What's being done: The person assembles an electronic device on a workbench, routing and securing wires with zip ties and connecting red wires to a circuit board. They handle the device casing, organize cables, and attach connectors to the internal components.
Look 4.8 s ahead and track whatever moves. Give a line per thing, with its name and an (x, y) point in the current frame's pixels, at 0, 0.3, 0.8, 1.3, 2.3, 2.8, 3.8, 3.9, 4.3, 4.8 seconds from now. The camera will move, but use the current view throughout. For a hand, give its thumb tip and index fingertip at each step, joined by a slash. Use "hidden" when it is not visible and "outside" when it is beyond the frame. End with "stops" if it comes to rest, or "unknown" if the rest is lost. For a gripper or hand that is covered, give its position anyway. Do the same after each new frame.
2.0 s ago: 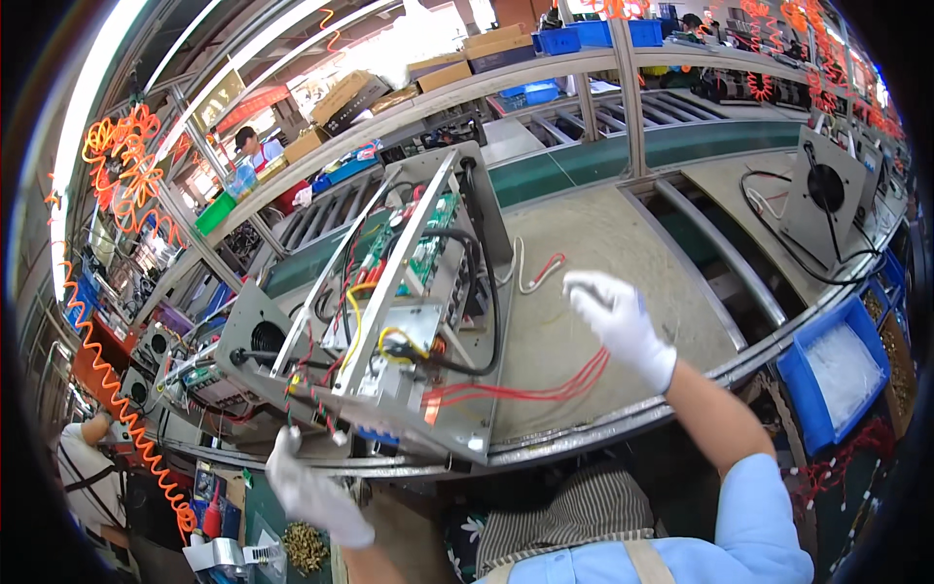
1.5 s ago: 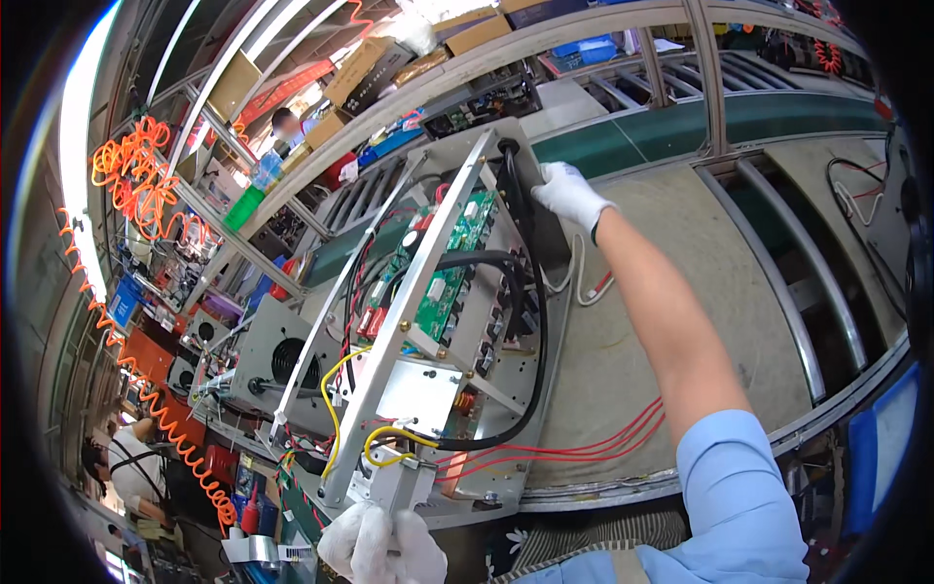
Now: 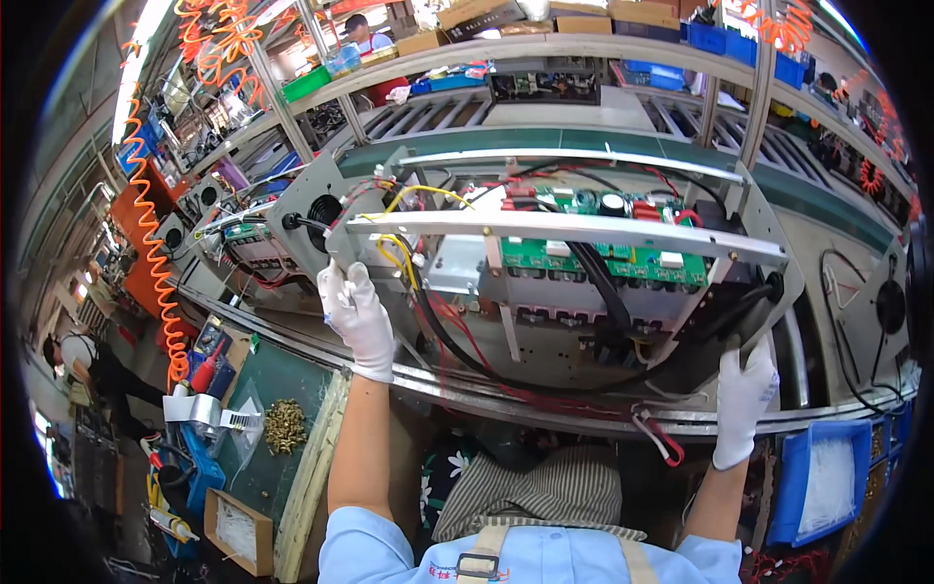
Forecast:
gray metal device chassis: (558, 270) (554, 278) (553, 275) (553, 275) (553, 275) (553, 275) (526, 270) (522, 272) (534, 278) (536, 280)
pair of short black cables: (601, 280) (601, 280) (554, 293) (541, 293) (570, 290) stops
bunch of white zip ties: hidden hidden hidden hidden hidden hidden (380, 349) (389, 352) (423, 324) (430, 409)
left hand: (355, 266)/(345, 256) (351, 266)/(333, 251) (491, 375)/(487, 349) (512, 333)/(501, 327) (419, 174)/(412, 178) (403, 173)/(383, 208) (377, 330)/(382, 297) (382, 336)/(392, 305) (408, 325)/(404, 313) (426, 397)/(437, 363)
right hand: (734, 341)/(742, 322) (731, 351)/(740, 337) (561, 366)/(568, 337) (555, 348)/(560, 334) (478, 188)/(493, 183) (544, 207)/(548, 190) (526, 211)/(538, 184) (530, 225)/(544, 189) (526, 232)/(542, 212) (656, 365)/(656, 330)

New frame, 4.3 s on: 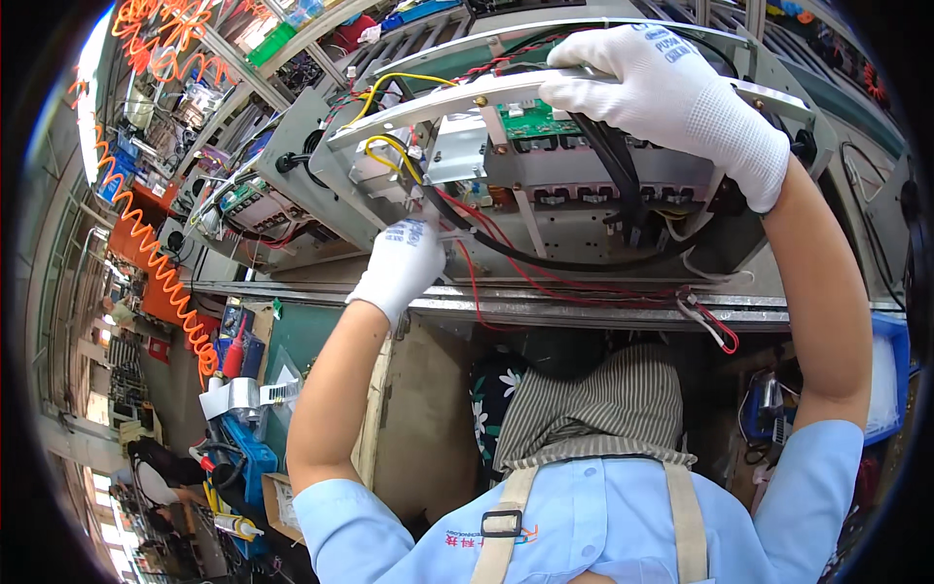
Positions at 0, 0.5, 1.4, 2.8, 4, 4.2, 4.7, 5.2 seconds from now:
thick black power cable: (584, 269) (584, 269) (584, 269) (584, 269) (584, 269) (584, 269) (542, 270) (659, 415)
white-sleeved red and black wire: (703, 314) (703, 314) hidden (696, 357) (801, 337) (713, 364) (714, 360) (656, 220)
bunch of white zip ties: (450, 235) (476, 325) hidden hidden (660, 348) (707, 455) (620, 275) (660, 154)
left hand: (434, 239)/(427, 228) (469, 313)/(474, 272) (549, 380)/(566, 349) (603, 341)/(611, 310) (685, 352)/(689, 295) (732, 449)/(760, 361) (644, 278)/(627, 270) (655, 293)/(674, 272)
right hand: (551, 94)/(562, 77) (721, 230)/(713, 192) (633, 287)/(633, 248) (761, 307)/(750, 273) unknown

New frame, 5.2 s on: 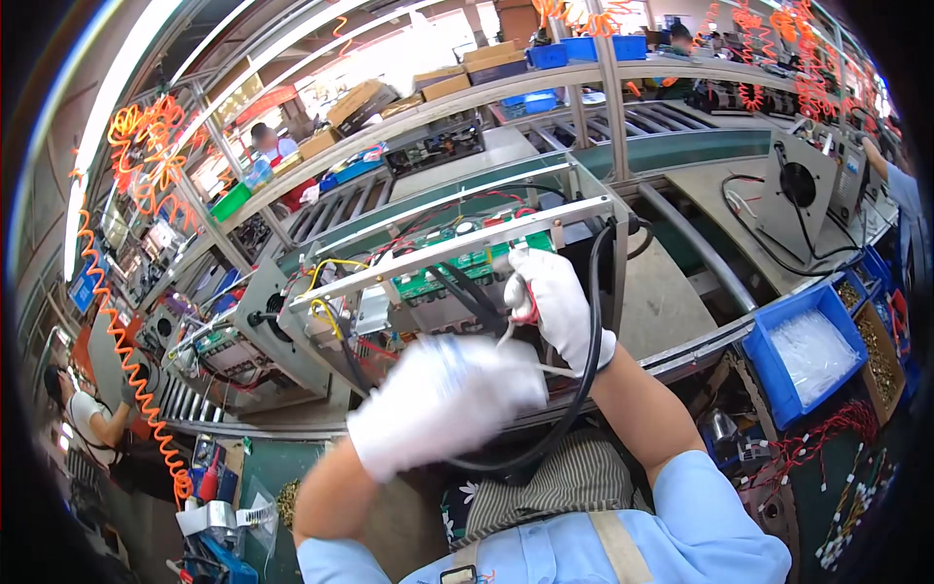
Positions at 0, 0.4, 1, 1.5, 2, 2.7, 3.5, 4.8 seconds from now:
thick black power cable: (533, 456) (502, 448) (502, 448) (502, 448) (502, 448) (497, 415) (475, 394) (533, 300)
white-sleeved red and black wire: (511, 333) (505, 338) (460, 207) (443, 167) (447, 173) (564, 138) (436, 202) (418, 224)
bunch of white zip ties: (515, 285) (510, 191) (439, 89) hidden hidden (601, 358) (438, 203) (509, 343)
left hand: (497, 376)/(508, 361) (525, 219)/(502, 225) (415, 86)/(406, 78) (318, 15)/(314, 4) (343, 128)/(338, 110) (591, 359)/(596, 332) (444, 227)/(441, 239) (511, 336)/(513, 297)
right hand: (518, 257)/(502, 276) (519, 237)/(509, 245) (578, 353)/(577, 320) (468, 215)/(483, 219) (492, 179)/(497, 195) (514, 155)/(513, 179) (490, 215)/(485, 213) (486, 251)/(492, 255)

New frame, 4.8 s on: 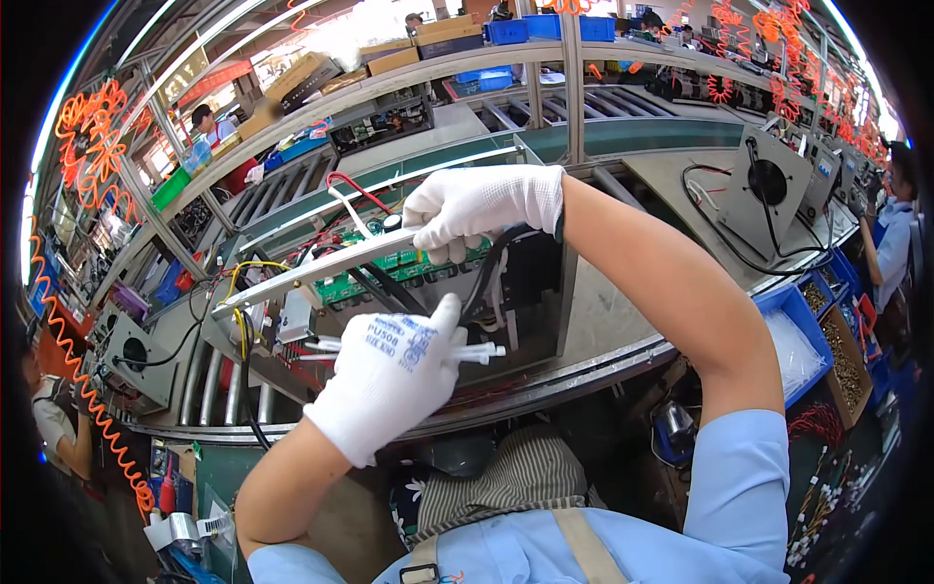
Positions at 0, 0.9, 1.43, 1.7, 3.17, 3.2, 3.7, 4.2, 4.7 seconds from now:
gray metal device chassis: (409, 292) (383, 300) stops
thick black power cable: (474, 299) (368, 380) (378, 314) (364, 319) (358, 272) (358, 274) (356, 275) (362, 272) (350, 282)
bunch of white zip ties: (445, 352) (447, 284) (448, 253) (404, 302) (306, 476) (309, 478) (201, 460) (369, 317) (378, 277)
white zip tie: hidden hidden hidden hidden hidden hidden (341, 519) (414, 374) (430, 305)
left hand: (447, 343)/(449, 299) (550, 261)/(546, 233) (536, 260)/(533, 241) (485, 293)/(478, 274) (447, 528)/(467, 494) (447, 528)/(466, 496) (280, 459)/(330, 440) (404, 304)/(418, 297) (412, 262)/(419, 249)
right hand: (420, 244)/(427, 248) (421, 247)/(421, 249) (415, 247)/(415, 245) (410, 248)/(414, 247) (400, 255)/(406, 251) (401, 255)/(406, 250) (400, 256)/(401, 249) (403, 258)/(396, 252) (406, 257)/(405, 257)

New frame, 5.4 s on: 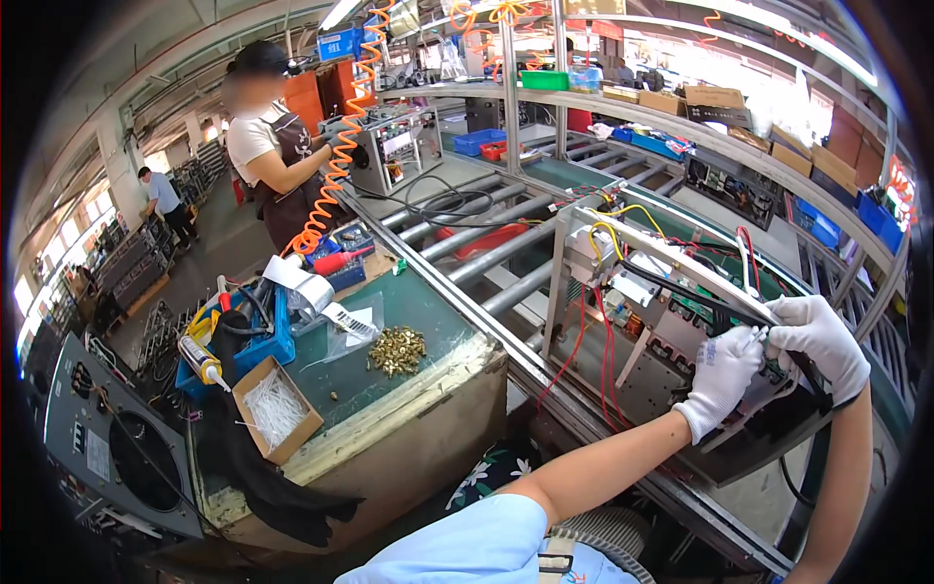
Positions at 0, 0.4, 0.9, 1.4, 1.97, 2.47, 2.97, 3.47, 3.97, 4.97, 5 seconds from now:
thick black power cable: (700, 299) (692, 300) (696, 301) (714, 312) (714, 309) (697, 300) (690, 291) (691, 286) (714, 308) (729, 308) (729, 308)
bunch of white zip ties: (762, 350) (758, 360) (748, 333) (728, 329) (742, 334) (745, 317) hidden hidden hidden hidden hidden
white zip tie: hidden hidden (749, 386) (742, 329) (771, 339) (772, 327) (773, 332) (774, 337) (775, 342) stops
left hand: (756, 337)/(752, 351) (754, 352)/(750, 342) (756, 342)/(755, 356) (758, 341)/(760, 346) (773, 348)/(775, 337) (771, 331)/(773, 341) (785, 323)/(777, 323) (789, 318)/(789, 317) (759, 374)/(764, 368) (632, 398)/(649, 392) (644, 421)/(658, 414)
right hand: (771, 336)/(762, 326) (768, 336)/(758, 323) (771, 338)/(761, 328) (762, 349)/(762, 322) (772, 359)/(769, 319) (766, 356)/(764, 319) (775, 357)/(773, 344) (782, 357)/(777, 334) (767, 359)/(761, 314) (721, 449)/(722, 437) (702, 449)/(704, 435)

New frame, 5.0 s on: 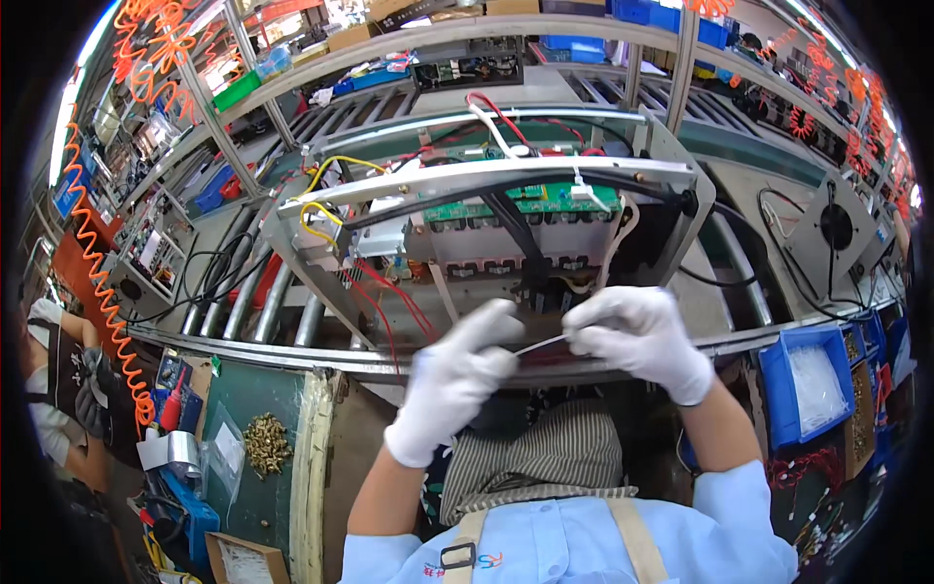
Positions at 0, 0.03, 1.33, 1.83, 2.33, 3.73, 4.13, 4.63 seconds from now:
thick black power cable: (496, 185) (496, 185) (446, 201) (439, 196) (436, 192) (455, 182) (453, 176) (450, 195)
bunch of white zip ties: hidden hidden (424, 232) (413, 226) (420, 211) (398, 185) hidden hidden
white zip tie: (540, 345) (546, 346) (465, 294) (463, 289) (464, 266) (435, 167) hidden hidden
left hand: (465, 339)/(479, 320) (495, 352)/(506, 332) (459, 215)/(476, 219) (452, 208)/(467, 206) (459, 210)/(472, 204) (422, 178)/(442, 190) (433, 160)/(426, 176) (433, 204)/(440, 205)
right hand: (599, 324)/(590, 312) (577, 338)/(568, 324) (453, 186)/(456, 173) (456, 208)/(437, 171) (462, 197)/(444, 183) (458, 197)/(431, 172) (468, 193)/(435, 185) (466, 191)/(433, 173)

